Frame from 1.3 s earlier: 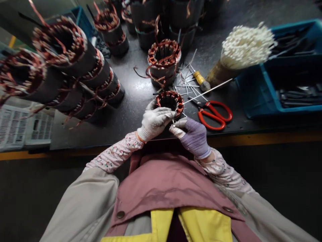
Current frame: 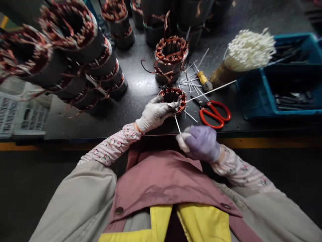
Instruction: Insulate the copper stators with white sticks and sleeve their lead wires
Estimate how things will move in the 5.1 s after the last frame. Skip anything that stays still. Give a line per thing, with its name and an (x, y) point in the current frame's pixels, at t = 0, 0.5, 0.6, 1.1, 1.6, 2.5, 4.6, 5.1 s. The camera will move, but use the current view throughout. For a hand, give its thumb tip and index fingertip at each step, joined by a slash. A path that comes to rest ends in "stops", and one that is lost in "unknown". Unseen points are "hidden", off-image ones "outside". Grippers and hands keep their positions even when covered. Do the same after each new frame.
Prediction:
copper-wound stator: (173, 101) (172, 103) (171, 106) (167, 107) (166, 109) (163, 108) (130, 97) (130, 97)
copper-wound stator: (171, 54) (171, 54) (171, 54) (171, 54) (171, 54) (171, 54) (172, 104) (172, 103)
red-handled scissors: (211, 112) (211, 112) (211, 112) (204, 135) (196, 135) (196, 118) (223, 104) (223, 104)
white plastic tie stick: (178, 124) (191, 115) (190, 117) (181, 120) hidden hidden hidden hidden
white plastic tie stick: (211, 91) (209, 97) (208, 98) (203, 95) (202, 96) hidden hidden hidden
left hand: (174, 113)/(179, 107) (169, 120)/(173, 112) (168, 121)/(173, 106) (164, 122)/(168, 113) (164, 123)/(168, 114) (167, 123)/(176, 108) (170, 119)/(171, 110) (169, 119)/(172, 103)
right hand: (176, 132)/(182, 135) (209, 87)/(198, 93) (217, 103)/(210, 103) (201, 130)/(197, 119) (192, 131)/(189, 120) (189, 116)/(187, 107) unknown

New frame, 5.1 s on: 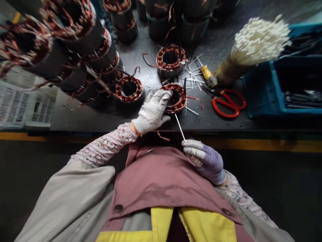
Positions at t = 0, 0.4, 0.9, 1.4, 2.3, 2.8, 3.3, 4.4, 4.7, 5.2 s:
white plastic tie stick: (180, 127) (180, 126) (171, 115) (172, 100) (173, 110) (180, 119) (177, 131) (203, 113) (196, 107) (206, 105)
left hand: (168, 115)/(172, 99) (169, 112)/(176, 99) (168, 111)/(170, 92) (168, 112)/(170, 95) (171, 109)/(176, 110) (173, 115)/(177, 100) (172, 113)/(174, 98) (165, 99)/(164, 101) (160, 108)/(162, 107) (168, 112)/(170, 109)
right hand: (188, 152)/(181, 150) (186, 152)/(180, 149) (175, 128)/(170, 126) (173, 122)/(170, 118) (170, 114)/(173, 117) (179, 120)/(181, 123) (194, 108)/(188, 104) (177, 110)/(174, 110) (247, 67)/(254, 55) (263, 44)/(268, 40)

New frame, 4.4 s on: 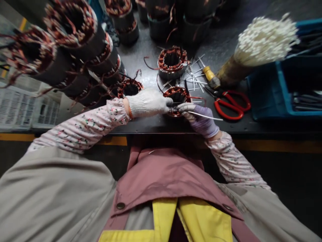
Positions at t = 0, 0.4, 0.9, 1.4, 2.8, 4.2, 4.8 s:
white plastic tie stick: (204, 116) (197, 110) (207, 108) (196, 87) (215, 96) hidden (206, 93)
white plastic tie stick: hidden hidden hidden (211, 108) (181, 118) (184, 105) (201, 126)
left hand: (165, 103)/(165, 105) (161, 111)/(163, 110) (169, 115)/(171, 112) (174, 113)/(176, 108) (180, 114)/(184, 114) (174, 114)/(180, 112) (164, 119)/(173, 111)
right hand: (178, 114)/(175, 113) (248, 71)/(255, 58) (264, 47)/(270, 43) (214, 133)/(214, 131) (178, 119)/(179, 122) (191, 76)/(181, 92) (248, 51)/(259, 47)

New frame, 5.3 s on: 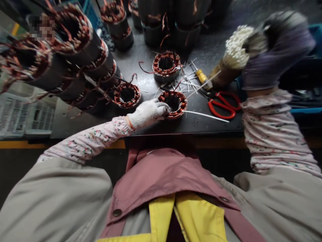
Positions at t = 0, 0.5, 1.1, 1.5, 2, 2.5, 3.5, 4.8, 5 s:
copper-wound stator: (172, 106) (174, 101) (175, 100) (174, 100) (174, 102) (172, 102) (172, 100) (170, 99) (172, 103)
white plastic tie stick: (204, 85) (198, 64) (199, 62) (198, 62) hidden hidden hidden hidden hidden
white plastic tie stick: (206, 116) (212, 93) (213, 92) (213, 92) (212, 95) (212, 95) (212, 95) (220, 104) (211, 106)
white plastic tie stick: hidden (198, 110) (179, 127) (176, 118) (175, 112) (176, 120) (176, 117) (174, 104) (183, 130)
left hand: (163, 118)/(167, 112) (169, 115)/(171, 108) (171, 115)/(173, 107) (174, 116)/(176, 98) (176, 116)/(174, 98) (172, 114)/(172, 101) (172, 113)/(173, 105) (172, 116)/(176, 113) (170, 122)/(174, 107)
right hand: (258, 24)/(257, 26) (215, 127)/(204, 122) (183, 150)/(177, 147) (178, 133)/(172, 130) (176, 130)/(170, 127) (180, 125)/(177, 125) (176, 122)/(173, 123) (177, 80)/(180, 87) (274, 85)/(248, 85)

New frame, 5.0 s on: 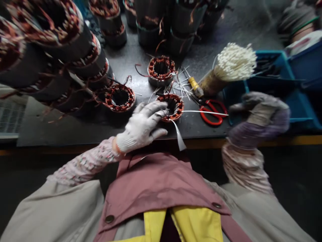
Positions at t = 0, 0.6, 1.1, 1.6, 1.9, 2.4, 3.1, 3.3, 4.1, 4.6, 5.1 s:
copper-wound stator: (169, 108) (165, 110) (166, 111) (166, 110) (164, 106) (164, 105) (111, 92) stops
copper-wound stator: (162, 71) (162, 71) (162, 71) (162, 71) (162, 71) (162, 71) (162, 71) (161, 71) (163, 109) stops
red-handled scissors: (211, 110) (201, 141) (190, 137) (194, 133) (194, 122) (200, 122) (205, 116) (210, 109) (216, 115) (211, 116) (211, 116)
white plastic tie stick: (205, 112) (202, 106) (203, 107) (196, 100) hidden hidden hidden hidden hidden hidden hidden
white plastic tie stick: (179, 134) (183, 128) (174, 110) hidden hidden hidden hidden hidden hidden hidden hidden
left hand: (166, 127)/(170, 111) (163, 124)/(168, 114) (163, 125)/(167, 114) (158, 125)/(165, 116) (170, 127)/(176, 110) (169, 124)/(175, 105) (151, 93)/(159, 74) (164, 84)/(162, 75) (163, 125)/(166, 112) (165, 125)/(167, 114) (163, 120)/(163, 113)
right hand: (260, 97)/(238, 95) (198, 136)/(195, 123) (185, 133)/(182, 121) (189, 128)/(187, 118) (192, 120)/(190, 108) (192, 119)/(191, 109) (204, 116)/(206, 109) (199, 112)/(199, 105) (187, 120)/(187, 111) (173, 96)/(172, 99) (220, 91)/(223, 82)

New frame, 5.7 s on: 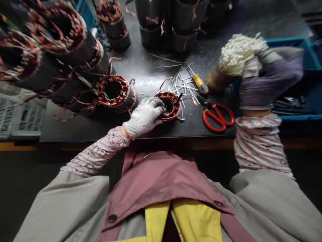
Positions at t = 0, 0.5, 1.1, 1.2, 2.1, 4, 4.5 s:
white plastic tie stick: hidden (193, 117) (186, 126) (191, 118) (171, 118) (204, 125) (204, 123)
left hand: (161, 120)/(164, 109) (168, 119)/(171, 106) (167, 119)/(171, 108) (167, 119)/(172, 107) (165, 114)/(168, 98) (165, 119)/(171, 117) (162, 118)/(170, 115)
right hand: (250, 57)/(255, 53) (218, 123)/(220, 125) (209, 130)/(204, 126) (194, 146)/(189, 144) (174, 122)/(175, 117) (229, 64)/(237, 61) (277, 33)/(272, 32)

